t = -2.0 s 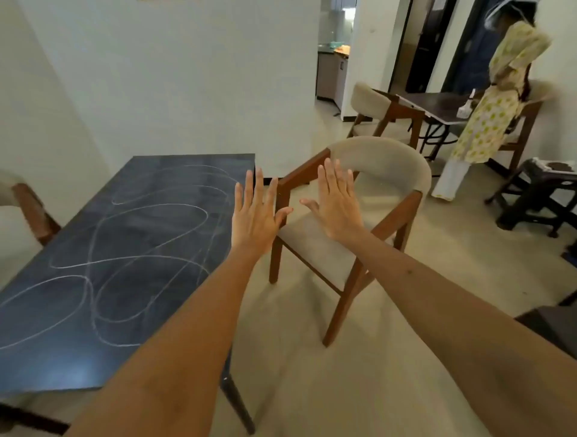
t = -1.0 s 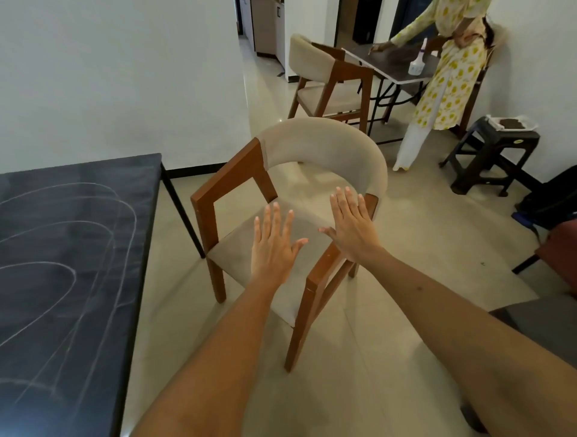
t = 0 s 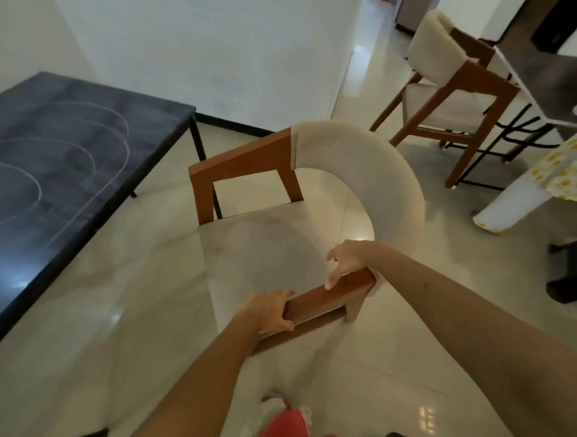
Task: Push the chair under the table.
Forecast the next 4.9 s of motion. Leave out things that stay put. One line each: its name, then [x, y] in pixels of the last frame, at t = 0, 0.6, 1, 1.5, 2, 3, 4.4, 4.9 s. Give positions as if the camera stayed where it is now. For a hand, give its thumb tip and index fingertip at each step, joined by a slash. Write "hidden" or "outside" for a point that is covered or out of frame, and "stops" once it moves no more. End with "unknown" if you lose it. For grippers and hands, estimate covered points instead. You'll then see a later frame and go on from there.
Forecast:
wooden armchair with beige upholstery: [288, 245] [289, 251] [272, 262] [260, 277] [253, 285] [238, 279] hidden hidden
left hand: [294, 324]/[293, 290] [272, 335]/[280, 319] [174, 342]/[189, 329] [145, 338]/[149, 330] [216, 314]/[210, 307] [279, 334]/[249, 375] unknown
right hand: [325, 288]/[325, 257] [346, 296]/[345, 296] [263, 338]/[256, 327] [201, 372]/[216, 338] [240, 278]/[217, 247] [318, 188]/[313, 155] unknown

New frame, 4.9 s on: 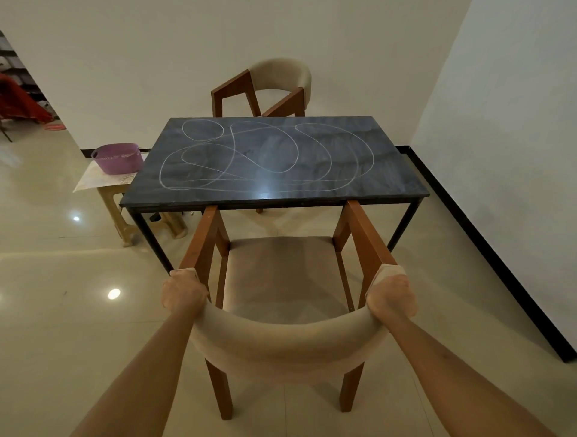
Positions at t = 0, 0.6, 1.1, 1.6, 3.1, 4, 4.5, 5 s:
wooden armchair with beige upholstery: hidden [286, 287] [272, 276] stops

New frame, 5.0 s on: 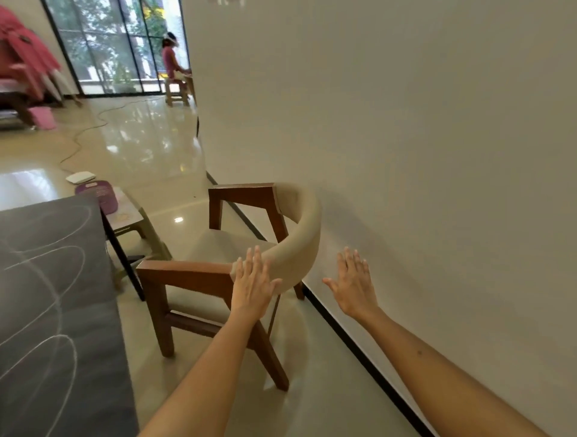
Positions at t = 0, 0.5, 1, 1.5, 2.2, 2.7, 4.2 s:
wooden armchair with beige upholstery: [225, 266] [239, 256] [240, 255] [242, 258] [245, 277] [251, 293] [246, 282]
left hand: [280, 277]/[267, 252] [286, 267]/[267, 246] [284, 272]/[262, 261] [290, 267]/[267, 264] [322, 283]/[295, 286] [342, 281]/[314, 293] [304, 297]/[278, 291]
right hand: [326, 274]/[343, 248] [304, 232]/[315, 213] [305, 246]/[287, 236] [308, 248]/[293, 239] [331, 266]/[310, 257] [346, 267]/[325, 263] [317, 241]/[333, 219]

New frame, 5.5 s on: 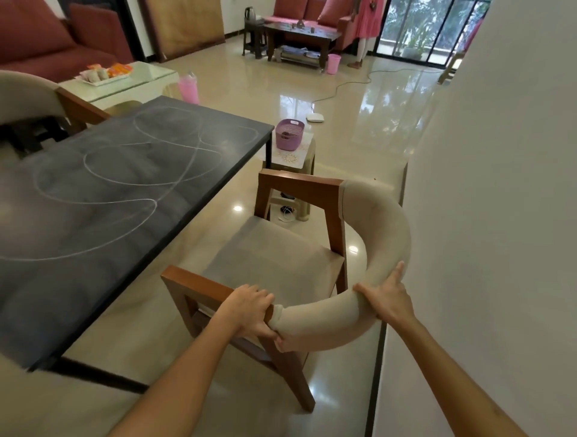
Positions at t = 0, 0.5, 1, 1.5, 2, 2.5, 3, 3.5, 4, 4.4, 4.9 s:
wooden armchair with beige upholstery: [284, 268] [282, 270] [291, 270] [290, 269] [287, 264] [286, 254] [282, 249] [282, 249] [282, 250] [281, 249] [275, 252]
left hand: [283, 340]/[264, 306] [279, 299]/[252, 305] [235, 289]/[208, 279] [235, 292]/[216, 301] [232, 285]/[216, 297] [231, 268]/[223, 278] [228, 260]/[221, 270] [226, 261]/[222, 269] [228, 259]/[224, 268] [229, 260]/[220, 271] [226, 269]/[218, 281]
right hand: [353, 284]/[402, 262] [361, 237]/[375, 218] [364, 204]/[359, 188] [321, 184]/[314, 169] [308, 179]/[299, 167] [304, 171]/[295, 158] [299, 169]/[290, 157] [299, 168]/[290, 156] [300, 174]/[295, 158] [300, 173]/[296, 160] [290, 175]/[285, 160]

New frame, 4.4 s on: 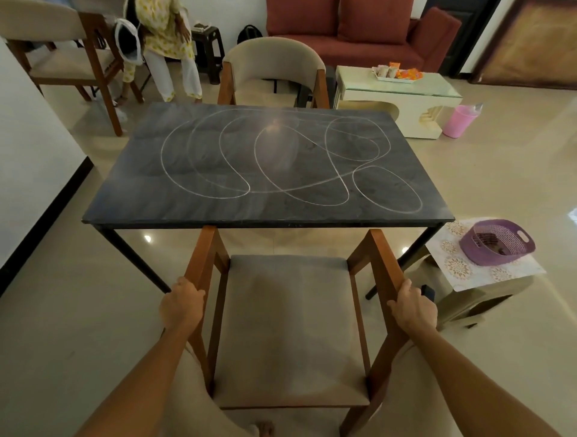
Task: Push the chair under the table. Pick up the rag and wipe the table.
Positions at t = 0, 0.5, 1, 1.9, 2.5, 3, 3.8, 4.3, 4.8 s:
wooden armchair with beige upholstery: [290, 335] [282, 330] [283, 333] [454, 264] stops
left hand: [202, 290]/[186, 290] [189, 294]/[172, 295] [192, 293]/[177, 297] [261, 295]/[247, 266] [402, 264]/[386, 242] [515, 254]/[498, 232] [560, 226]/[548, 206] [575, 228]/[556, 214] [546, 230]/[529, 229]
right hand: [390, 298]/[407, 279] [376, 287]/[393, 265] [380, 288]/[398, 268] [374, 297]/[385, 268] [439, 273]/[449, 249] [540, 259]/[549, 239] outside/[570, 210] outside/[567, 209] [558, 220]/[539, 210]

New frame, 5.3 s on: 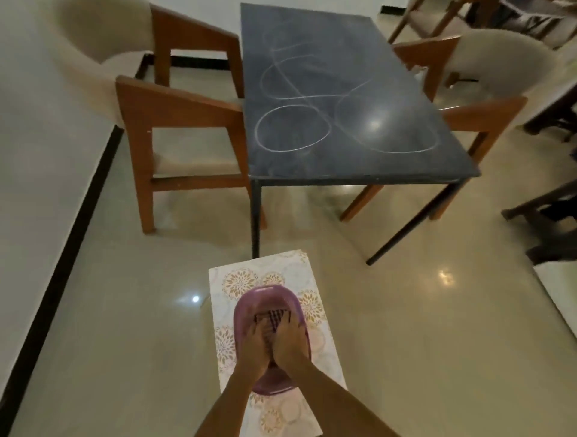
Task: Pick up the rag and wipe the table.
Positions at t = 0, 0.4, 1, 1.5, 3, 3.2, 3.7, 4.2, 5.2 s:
red checkered rag: [273, 324] [271, 330] [267, 333] [293, 312] [356, 107] [346, 90] [322, 56] [301, 57] [254, 72]
left hand: [274, 331]/[272, 326] [261, 326]/[267, 322] [261, 343]/[264, 336] [287, 307]/[299, 307] [351, 79]/[343, 75] [326, 63]/[318, 59] [340, 28]/[330, 27] [277, 80]/[268, 76] [271, 93]/[265, 88]
right hand: [279, 328]/[287, 305] [279, 333]/[286, 320] [273, 332]/[271, 338] [307, 312]/[302, 308] [380, 96]/[370, 100] [377, 74]/[363, 76] [339, 31]/[322, 45] [305, 47]/[302, 49] [251, 68]/[241, 62]

